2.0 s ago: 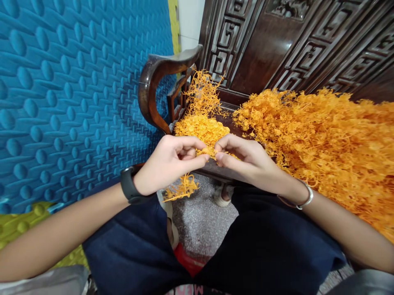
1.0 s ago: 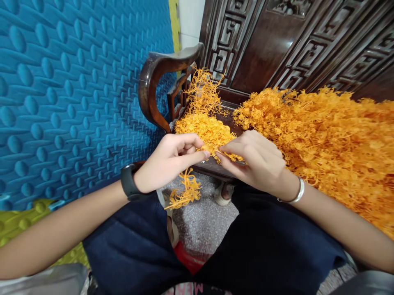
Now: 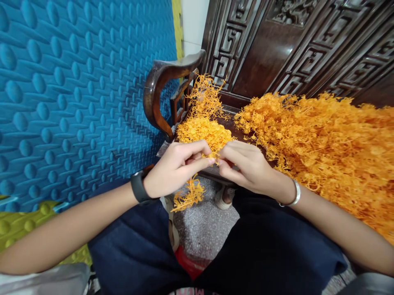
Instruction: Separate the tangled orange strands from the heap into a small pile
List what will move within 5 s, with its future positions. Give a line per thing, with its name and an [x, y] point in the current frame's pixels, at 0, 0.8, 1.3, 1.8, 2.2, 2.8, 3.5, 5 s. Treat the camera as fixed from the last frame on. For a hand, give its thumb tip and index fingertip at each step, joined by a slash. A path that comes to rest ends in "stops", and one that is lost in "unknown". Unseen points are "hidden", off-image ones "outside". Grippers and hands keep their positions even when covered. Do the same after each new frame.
tangled orange branching strand: [190, 188] [196, 174] [194, 190] [180, 169] [181, 172] [181, 171] [186, 172] [179, 171]
left hand: [214, 161]/[209, 167] [211, 137]/[208, 142] [220, 157]/[205, 171] [206, 148]/[195, 154] [204, 146]/[189, 152] [207, 148]/[199, 153] [209, 149]/[204, 151] [198, 136]/[194, 142]
right hand: [219, 161]/[223, 170] [218, 135]/[222, 145] [238, 131]/[240, 143] [218, 165]/[215, 168] [216, 165]/[210, 167] [219, 121]/[214, 123] [219, 128]/[219, 129] [208, 144]/[206, 144]

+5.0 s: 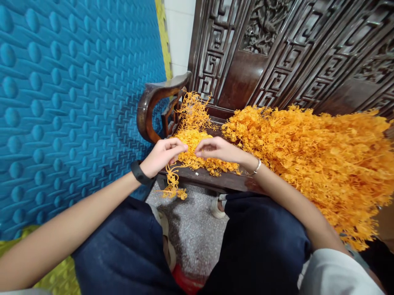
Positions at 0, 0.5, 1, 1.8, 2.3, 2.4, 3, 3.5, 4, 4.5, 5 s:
tangled orange branching strand: [172, 182] [166, 185] [190, 179] [188, 183] [192, 186] [187, 184] [190, 197] [184, 191] [196, 173] [188, 174] [175, 170]
left hand: [189, 148]/[185, 153] [186, 148]/[183, 152] [175, 134]/[179, 136] [194, 160]/[189, 161] [195, 162]/[190, 158] [193, 161]/[190, 144] [196, 157]/[190, 168] [194, 152]/[186, 166] [191, 151]/[188, 156] [183, 147]/[180, 153] [174, 143]/[172, 146]
right hand: [198, 154]/[197, 154] [191, 186]/[180, 169] [202, 152]/[197, 154] [200, 147]/[197, 140] [198, 158]/[202, 156] [200, 154]/[204, 151] [201, 146]/[205, 148] [206, 129]/[206, 131] [210, 138]/[212, 139] [202, 132]/[199, 134] [201, 137]/[197, 135]

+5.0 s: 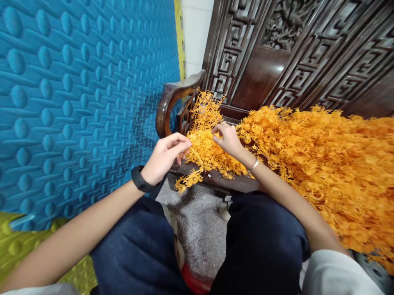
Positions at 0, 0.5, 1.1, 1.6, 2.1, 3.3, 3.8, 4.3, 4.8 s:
tangled orange branching strand: [193, 172] [207, 183] [226, 180] [221, 183] [200, 206] [190, 183] [186, 174] [180, 164] [174, 162]
left hand: [193, 144]/[191, 147] [196, 140]/[199, 144] [185, 135]/[190, 138] [210, 180]/[214, 139] [223, 190]/[220, 191] [216, 153]/[208, 162] [206, 145]/[199, 155] [194, 136]/[194, 148] [186, 143]/[187, 144]
right hand: [215, 137]/[211, 136] [211, 189]/[202, 188] [237, 154]/[223, 161] [214, 151]/[207, 158] unknown

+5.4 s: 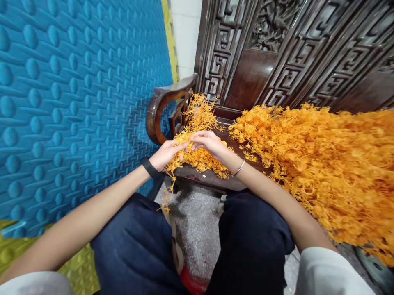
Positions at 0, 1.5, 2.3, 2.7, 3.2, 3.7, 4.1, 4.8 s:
left hand: [190, 144]/[189, 151] [187, 142]/[184, 148] [191, 150]/[190, 155] [192, 144]/[187, 158] [180, 143]/[182, 154] [184, 144]/[186, 149] [186, 142]/[188, 149] [192, 147]/[197, 155]
right hand: [190, 140]/[191, 141] [199, 139]/[198, 139] [186, 146]/[188, 145] [207, 130]/[212, 130] [211, 135]/[212, 137] [200, 133]/[202, 136] [189, 163]/[187, 155] [196, 145]/[199, 139]

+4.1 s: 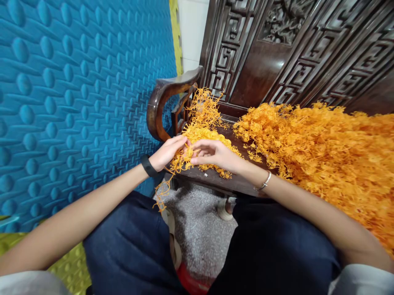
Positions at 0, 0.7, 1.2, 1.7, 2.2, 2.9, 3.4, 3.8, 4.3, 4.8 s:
tangled orange branching strand: [174, 169] [175, 172] [178, 177] [169, 178] [172, 184] [185, 172] [184, 173] [183, 172] [179, 175] [175, 178]
left hand: [188, 138]/[191, 146] [195, 144]/[199, 153] [195, 146]/[190, 160] [187, 147]/[185, 160] [199, 154]/[200, 161] [205, 143]/[201, 154] [198, 141]/[199, 152] [194, 139]/[196, 150] [188, 134]/[190, 146] [204, 146]/[197, 153]
right hand: [191, 162]/[190, 153] [199, 142]/[203, 136] [214, 121]/[221, 124] [218, 134]/[219, 135] [204, 150]/[200, 143] [214, 127]/[216, 127] [216, 131]/[222, 129] [214, 131]/[217, 130] [197, 179]/[190, 171] [199, 155]/[204, 150]

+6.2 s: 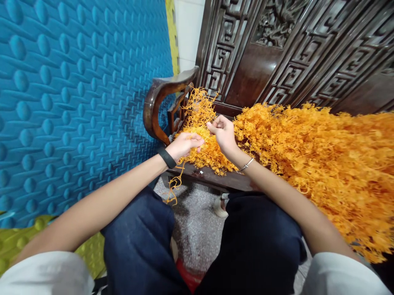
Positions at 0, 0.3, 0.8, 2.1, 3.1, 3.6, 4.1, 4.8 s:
tangled orange branching strand: [177, 176] [182, 178] [168, 183] [165, 178] [168, 180] [157, 172] [166, 170] [172, 175]
left hand: [205, 142]/[203, 145] [204, 140]/[203, 143] [196, 154]/[194, 159] [186, 142]/[187, 141] [193, 148]/[187, 158] [179, 141]/[178, 149] [180, 138]/[177, 141] [198, 153]/[192, 149]
right hand: [206, 124]/[215, 128] [204, 122]/[212, 126] [215, 126]/[223, 126] [185, 146]/[190, 147] [204, 147]/[207, 150] [215, 150]/[216, 149] [208, 155]/[205, 156] [195, 154]/[194, 147]

